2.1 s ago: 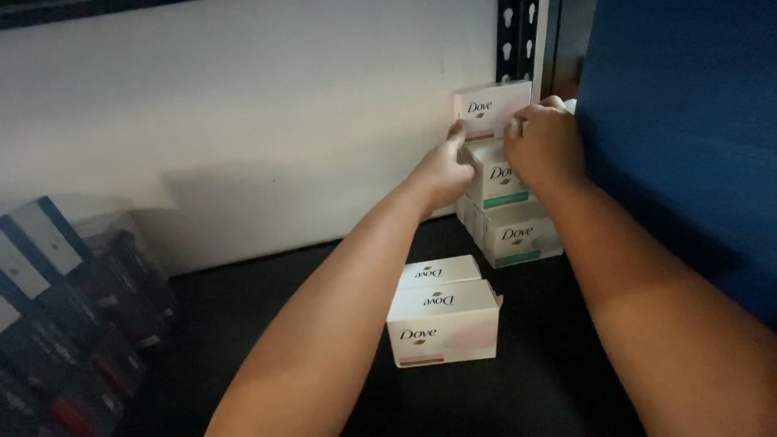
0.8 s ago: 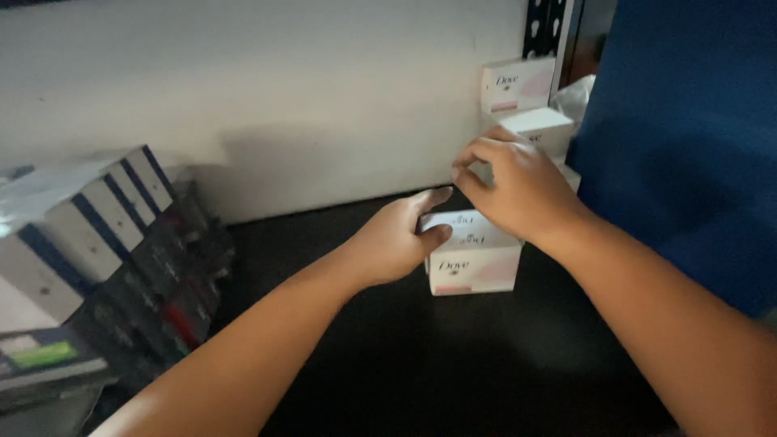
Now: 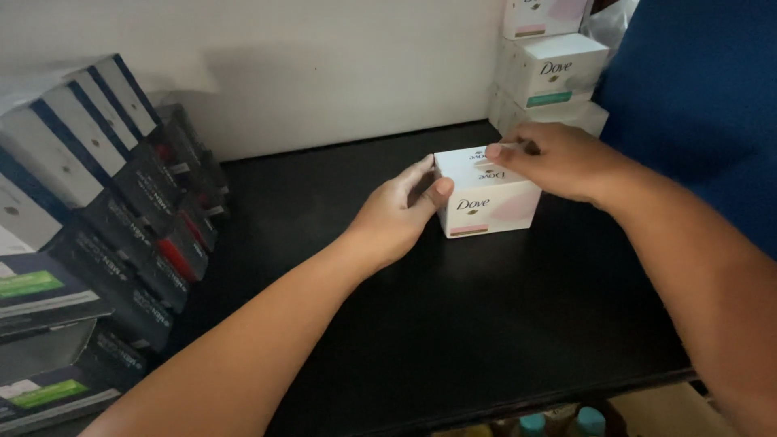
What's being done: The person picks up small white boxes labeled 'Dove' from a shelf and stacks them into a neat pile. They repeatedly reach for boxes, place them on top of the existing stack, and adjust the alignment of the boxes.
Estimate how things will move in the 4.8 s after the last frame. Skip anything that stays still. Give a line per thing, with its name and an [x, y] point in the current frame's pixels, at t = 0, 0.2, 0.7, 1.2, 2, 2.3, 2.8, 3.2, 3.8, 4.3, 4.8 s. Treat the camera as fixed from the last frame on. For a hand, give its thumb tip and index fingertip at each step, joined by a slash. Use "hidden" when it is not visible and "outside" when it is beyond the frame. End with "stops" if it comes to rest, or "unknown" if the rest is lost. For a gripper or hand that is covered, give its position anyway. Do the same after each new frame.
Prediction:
pink and white Dove soap box: [476, 160] [477, 155] [478, 147] [452, 137] [483, 164] [464, 161] [429, 146] [435, 148] [466, 162] [446, 151] [429, 125]
left hand: [450, 183]/[430, 156] [451, 182]/[429, 152] [441, 178]/[425, 125] [433, 167]/[411, 121] [490, 198]/[477, 139] [481, 193]/[458, 132] [434, 173]/[403, 117] [440, 183]/[419, 125] [486, 201]/[472, 141] [437, 178]/[425, 127] [431, 159]/[363, 108]
right hand: [491, 155]/[508, 149] [495, 152]/[505, 143] [478, 170]/[495, 118] [475, 162]/[484, 122] [470, 188]/[461, 127] [462, 182]/[457, 131] [478, 168]/[478, 114] [477, 173]/[479, 117] [473, 170]/[476, 117] [469, 166]/[487, 104] [464, 171]/[492, 103]

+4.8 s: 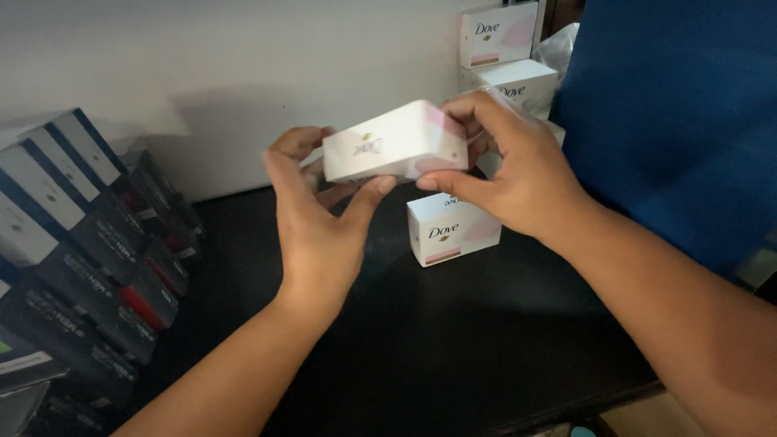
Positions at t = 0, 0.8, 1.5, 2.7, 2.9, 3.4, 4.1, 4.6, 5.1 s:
pink and white Dove soap box: [395, 144] [410, 151] [410, 153] [433, 141] [438, 108] [432, 101] [507, 13] [510, 27] [513, 27]
left hand: [389, 179]/[318, 136] [381, 184]/[336, 134] [437, 196]/[349, 125] [359, 142]/[366, 119] [383, 146]/[362, 132] [392, 160]/[371, 115] [478, 56]/[456, 9] [486, 63]/[466, 21] [496, 77]/[471, 36]
right hand: [423, 188]/[443, 122] [416, 182]/[433, 127] [415, 198]/[449, 151] [428, 181]/[467, 124] [459, 132]/[500, 88] [464, 110]/[480, 89] [532, 20]/[556, 10] [522, 46]/[536, 36] [517, 56]/[545, 34]

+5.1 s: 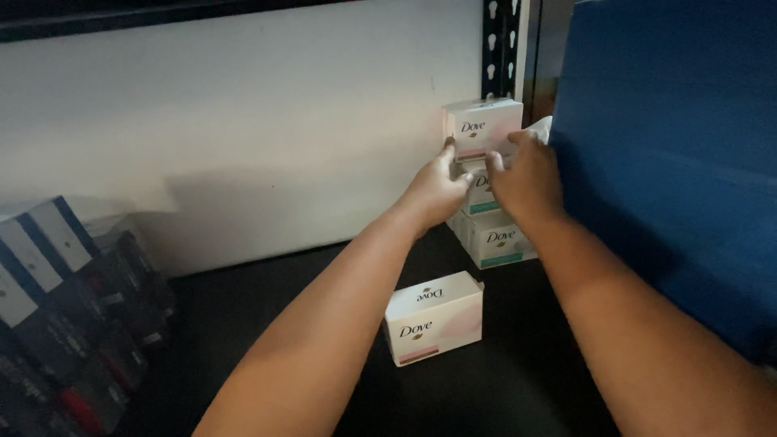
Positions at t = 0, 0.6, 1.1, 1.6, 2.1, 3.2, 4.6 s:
pink and white Dove soap box: [435, 319] [435, 319] [435, 319] [435, 319] [417, 337] [381, 326] [383, 323]
left hand: [471, 176]/[446, 138] [463, 176]/[443, 138] [431, 261]/[408, 195] [418, 382]/[378, 280] [391, 371]/[374, 324] [384, 355]/[354, 312] [363, 344]/[342, 321]
right hand: [490, 156]/[515, 137] [492, 161]/[508, 133] [425, 227]/[433, 187] [412, 312]/[417, 247] [421, 376]/[406, 297] [383, 350]/[369, 276] [406, 367]/[367, 317]

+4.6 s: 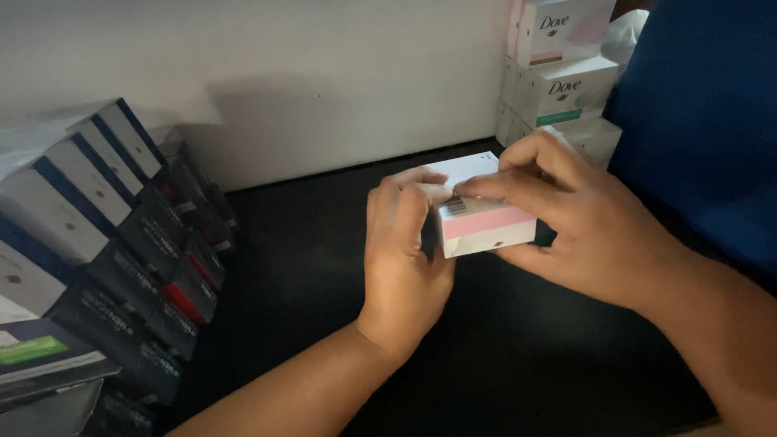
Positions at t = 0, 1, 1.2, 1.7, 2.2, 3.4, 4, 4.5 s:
pink and white Dove soap box: [478, 204] [513, 198] [521, 194] [590, 58] outside [643, 3] outside outside
left hand: [459, 223]/[450, 194] [477, 233]/[454, 189] [481, 225]/[466, 170] [532, 100]/[512, 70] [590, 43]/outside [590, 67]/[559, 32] [573, 83]/[542, 39] [464, 149]/[427, 94]
right hand: [502, 247]/[469, 194] [530, 225]/[541, 172] [534, 212]/[534, 179] [570, 97]/[616, 39] [629, 20]/outside [624, 54]/outside [617, 38]/[644, 17] [479, 104]/[492, 97]

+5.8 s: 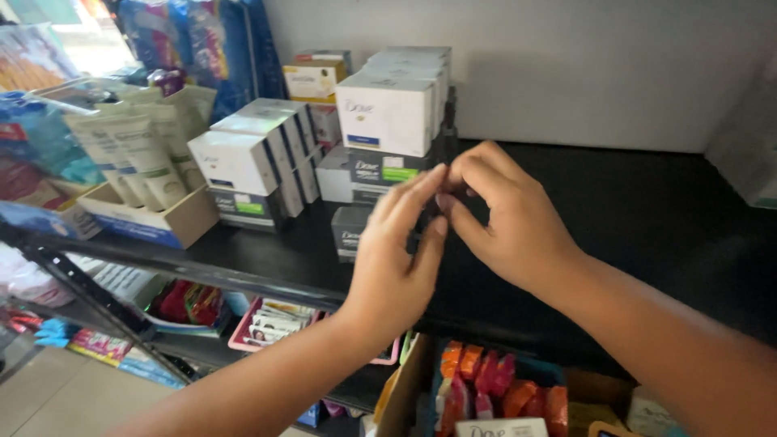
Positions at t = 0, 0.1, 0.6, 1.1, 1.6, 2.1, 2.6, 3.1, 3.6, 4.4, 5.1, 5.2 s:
white Dove soap box with blue stripe: [386, 114] [386, 114] [386, 114] [395, 115] [403, 120] [496, 130] [604, 179] [632, 211] [626, 220] [638, 209] stops
left hand: [440, 222]/[441, 169] [413, 210]/[423, 163] [371, 152]/[319, 97] [368, 145]/[337, 102] [362, 145]/[348, 101] [459, 178]/[436, 103] [572, 220]/[557, 155] [602, 241]/[588, 185] [598, 253]/[579, 198] [591, 226]/[596, 161] [370, 134]/[330, 69] [360, 134]/[311, 72]
right hand: [449, 206]/[452, 181] [432, 203]/[435, 171] [418, 163]/[441, 88] [418, 152]/[443, 88] [437, 138]/[455, 96] [527, 144]/[545, 89] [635, 191]/[648, 146] [661, 223]/[663, 185] [650, 231]/[652, 195] [597, 205]/[606, 150] [435, 163]/[440, 91] [427, 157]/[436, 79]

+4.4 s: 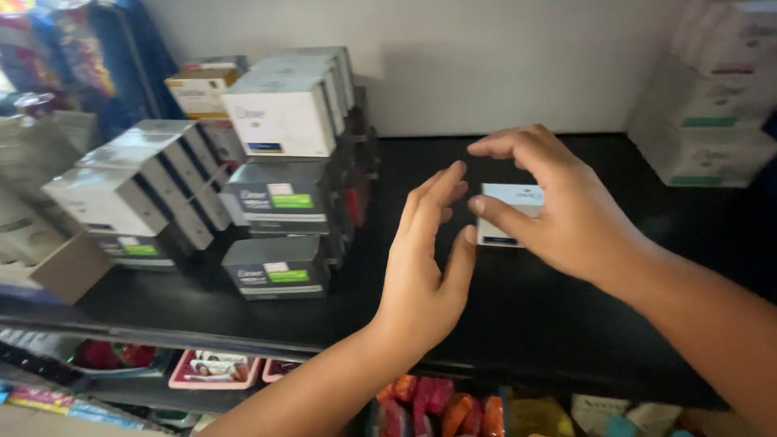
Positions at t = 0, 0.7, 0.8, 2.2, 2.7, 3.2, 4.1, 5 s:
white Dove soap box with blue stripe: [282, 118] [282, 118] [282, 118] [278, 121] [397, 138] [489, 203] [526, 234] [530, 232]
left hand: [469, 234]/[460, 166] [211, 159]/[139, 91] [209, 158]/[129, 94] [251, 175]/[205, 120] [353, 212]/[315, 136] [453, 260]/[426, 195] [503, 287]/[476, 219] [497, 246]/[474, 195]
right hand: [477, 210]/[478, 150] [298, 182]/[287, 102] [291, 176]/[281, 89] [313, 128]/[321, 73] [433, 151]/[447, 91] [516, 214]/[537, 177] [555, 239]/[566, 206] [560, 188]/[578, 166]

